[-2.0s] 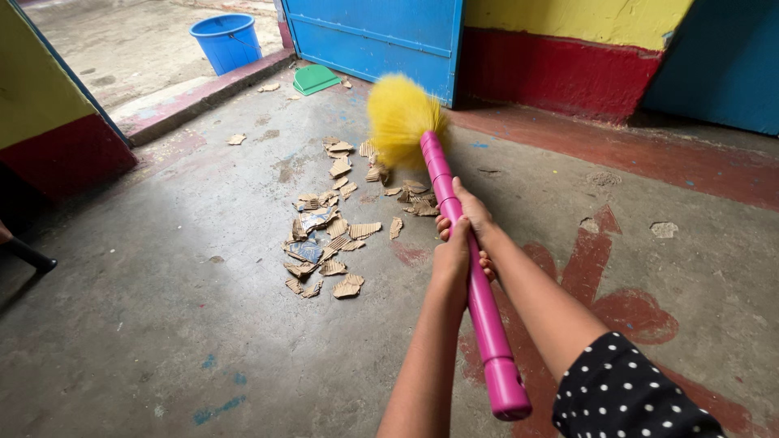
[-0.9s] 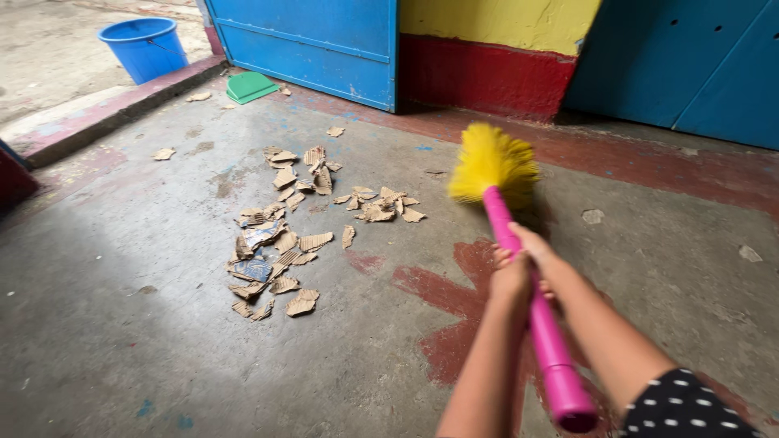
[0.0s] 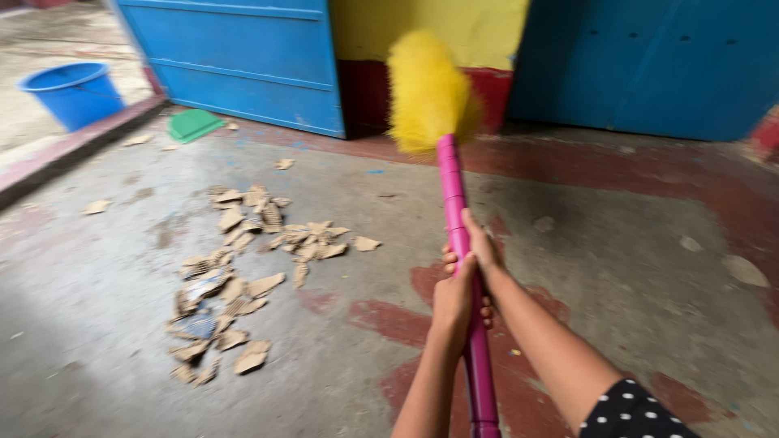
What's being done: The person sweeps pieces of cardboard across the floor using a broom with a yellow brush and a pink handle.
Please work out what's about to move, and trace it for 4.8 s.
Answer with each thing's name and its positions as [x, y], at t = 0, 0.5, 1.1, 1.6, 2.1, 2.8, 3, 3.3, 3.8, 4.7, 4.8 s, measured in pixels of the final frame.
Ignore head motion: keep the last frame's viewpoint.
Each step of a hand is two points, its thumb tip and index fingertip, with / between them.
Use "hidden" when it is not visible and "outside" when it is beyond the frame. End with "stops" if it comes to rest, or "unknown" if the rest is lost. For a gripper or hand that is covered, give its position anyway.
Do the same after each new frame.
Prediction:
broom with yellow brush and pink handle: [450, 170] [648, 207] [519, 196] [518, 196] [509, 199] [529, 181] [564, 160] [599, 171] [520, 201] [631, 131] [652, 150]
left hand: [469, 255]/[481, 290] [660, 277]/[663, 308] [547, 240]/[557, 258] [544, 230]/[552, 248] [565, 256]/[563, 278] [541, 228]/[576, 259] [613, 217]/[613, 248] [642, 230]/[630, 250] [550, 261]/[544, 278] [670, 238]/[653, 244] [687, 245]/[669, 252]
right hand: [466, 213]/[448, 234] [660, 244]/[632, 262] [521, 216]/[515, 239] [516, 208]/[511, 229] [506, 207]/[500, 229] [539, 194]/[529, 212] [574, 176]/[559, 198] [605, 181]/[589, 204] [521, 215]/[511, 238] [644, 152]/[615, 178] [664, 170]/[638, 190]

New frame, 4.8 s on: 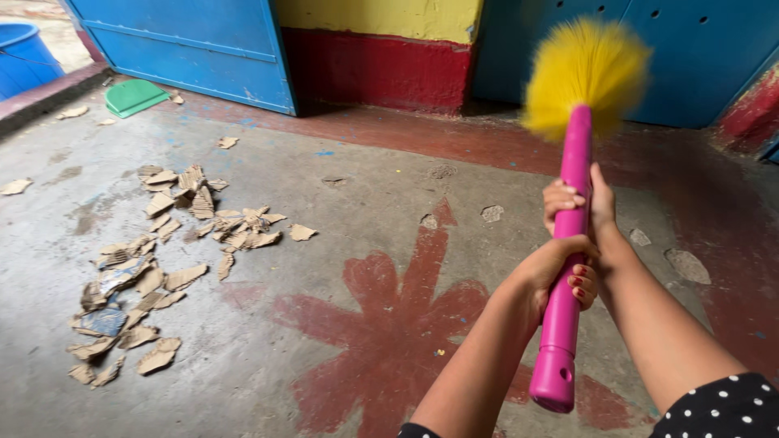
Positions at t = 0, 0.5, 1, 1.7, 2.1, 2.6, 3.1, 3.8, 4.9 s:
broom with yellow brush and pink handle: [577, 141] [494, 198] [332, 178] [596, 164] [589, 222] [380, 203] [369, 166] [470, 206] [408, 172]
left hand: [597, 250]/[579, 257] [519, 268]/[496, 280] [358, 255]/[342, 271] [610, 265]/[590, 270] [602, 299]/[578, 305] [377, 298]/[362, 310] [399, 264]/[377, 282] [488, 285]/[470, 293] [430, 280]/[409, 295]
right hand: [596, 162]/[566, 184] [507, 205]/[494, 226] [363, 178]/[348, 208] [616, 179]/[584, 203] [602, 232]/[581, 251] [398, 220]/[378, 250] [403, 176]/[382, 207] [488, 213]/[473, 236] [439, 184]/[424, 218]

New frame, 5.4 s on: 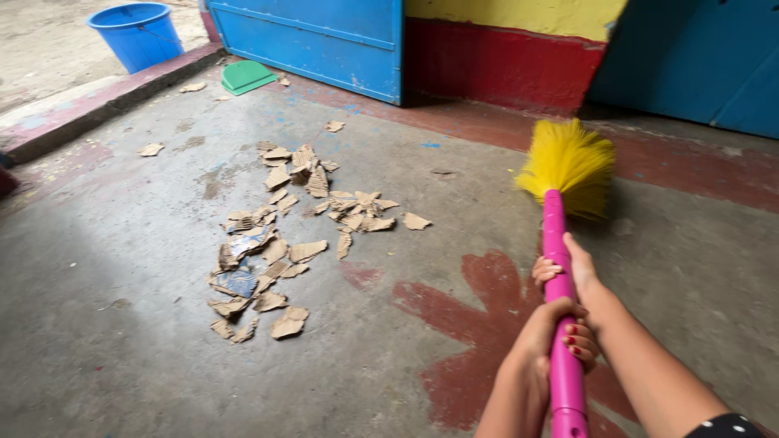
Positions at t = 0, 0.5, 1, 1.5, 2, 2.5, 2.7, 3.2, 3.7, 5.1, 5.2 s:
broom with yellow brush and pink handle: [554, 215] [354, 213] [305, 186] [531, 177] [460, 192] [395, 180] [410, 147] [494, 136] [473, 147] [414, 127] [424, 138]
pile of torn cardboard pieces: [290, 231] [270, 228] [250, 245] stops
left hand: [584, 311]/[566, 320] [382, 308]/[373, 323] [378, 295]/[368, 319] [578, 278]/[559, 295] [500, 282]/[488, 296] [449, 263]/[438, 280] [475, 237]/[468, 252] [557, 196]/[554, 210] [535, 212]/[528, 228] [481, 187]/[474, 200] [483, 188]/[478, 198]
right hand: [567, 228]/[553, 258] [372, 225]/[366, 261] [336, 196]/[332, 239] [545, 188]/[530, 223] [472, 209]/[464, 240] [404, 200]/[402, 232] [421, 167]/[415, 201] [497, 151]/[497, 179] [471, 169]/[471, 197] [423, 133]/[425, 164] [431, 141]/[433, 170]

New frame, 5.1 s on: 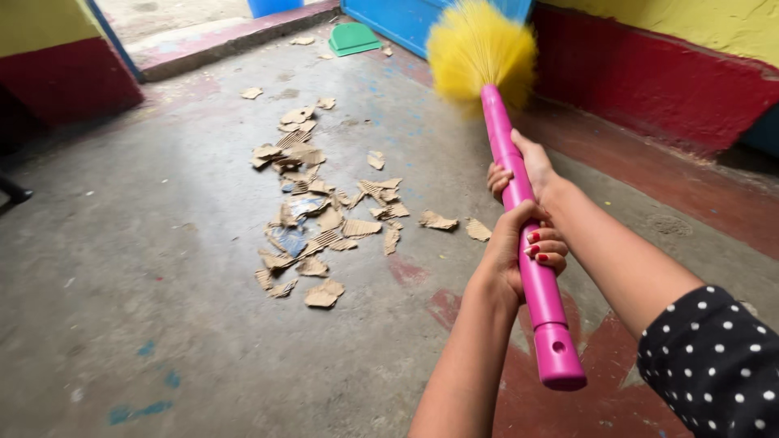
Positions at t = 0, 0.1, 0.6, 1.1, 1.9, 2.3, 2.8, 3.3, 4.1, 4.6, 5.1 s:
broom with yellow brush and pink handle: [497, 119] [506, 135] [473, 154] [453, 127] [472, 152] [375, 237] [275, 326] [334, 357] outside [376, 363] [632, 158]
pile of torn cardboard pieces: [316, 207] [316, 207] [316, 207] [316, 207] [337, 191] [332, 232] [314, 267] [314, 267] [314, 267] [321, 246] [369, 205]
left hand: [548, 211]/[534, 223] [552, 211]/[542, 222] [502, 228]/[484, 243] [523, 202]/[514, 216] [553, 236]/[545, 244] [520, 325]/[520, 346] [485, 407]/[492, 430] [512, 408]/[514, 433] outside outside outside/[770, 339]
right hand: [511, 129]/[501, 165] [518, 141]/[509, 173] [477, 167]/[470, 194] [457, 146]/[457, 175] [464, 172]/[461, 203] [377, 257]/[388, 304] [292, 337]/[321, 391] [344, 338]/[369, 380] outside [385, 343]/[405, 387] [601, 175]/[590, 224]

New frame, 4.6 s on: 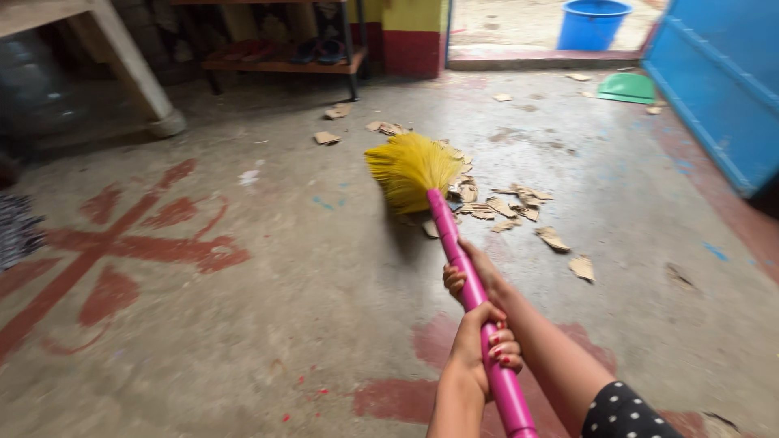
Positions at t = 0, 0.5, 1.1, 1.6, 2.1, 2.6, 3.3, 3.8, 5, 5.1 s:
broom with yellow brush and pink handle: [443, 215] [692, 185] [705, 302] [578, 236] [664, 306] [520, 312] [555, 212] [673, 300] [440, 213] [419, 220]
pile of torn cardboard pieces: [472, 192] [527, 197] [527, 197] [493, 199] [502, 210] [501, 209] [403, 216] stops
left hand: [503, 311]/[494, 323] [730, 353]/[709, 360] outside [570, 388]/[556, 393] outside outside [546, 353]/[538, 373] [677, 433]/outside [482, 352]/[473, 357] [476, 350]/[465, 362]
right hand: [459, 237]/[452, 267] [698, 218]/[663, 253] [696, 336]/[653, 356] [567, 270]/[536, 300] [646, 350]/[596, 371] [510, 357]/[465, 375] [561, 235]/[521, 261] [679, 313]/[640, 338] [451, 227]/[431, 262] [430, 234]/[417, 270]

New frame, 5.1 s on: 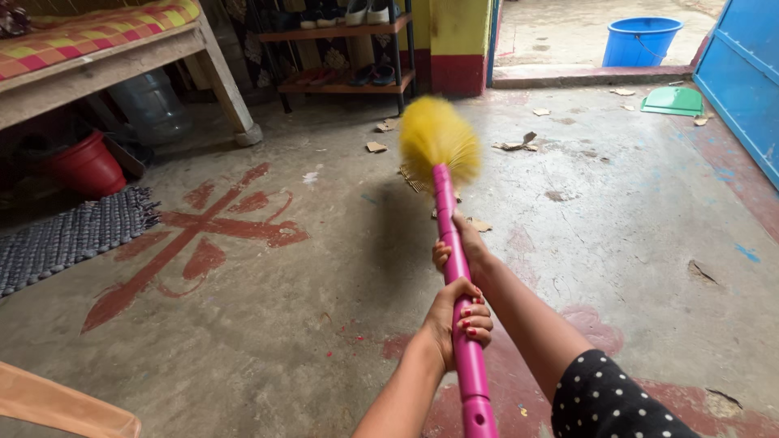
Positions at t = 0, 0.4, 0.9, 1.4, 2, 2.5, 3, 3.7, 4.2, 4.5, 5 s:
broom with yellow brush and pink handle: [444, 193] [474, 242] [492, 178] [514, 248] [639, 222] [560, 260] [574, 187] [509, 266] [485, 173] [484, 169] [487, 247]
pile of torn cardboard pieces: [414, 180] [469, 164] [512, 163] [565, 168] [565, 168] [548, 150] [527, 148] [523, 148] [453, 151] [453, 151] [500, 147]
left hand: [481, 289]/[472, 298] [538, 331]/[526, 345] [559, 304]/[549, 319] [579, 345]/[567, 360] [643, 375]/[632, 381] [534, 378]/[527, 388] [526, 327]/[513, 332] [449, 384]/[437, 386] [474, 310]/[469, 315] [508, 297]/[496, 307] [531, 332]/[521, 340]
right hand: [456, 212]/[444, 241] [487, 260]/[484, 289] [510, 213]/[503, 243] [524, 265]/[524, 297] [642, 261]/[610, 288] [560, 293]/[531, 314] [567, 232]/[529, 253] [500, 303]/[466, 317] [490, 211]/[463, 236] [495, 203]/[476, 232] [497, 260]/[491, 290]

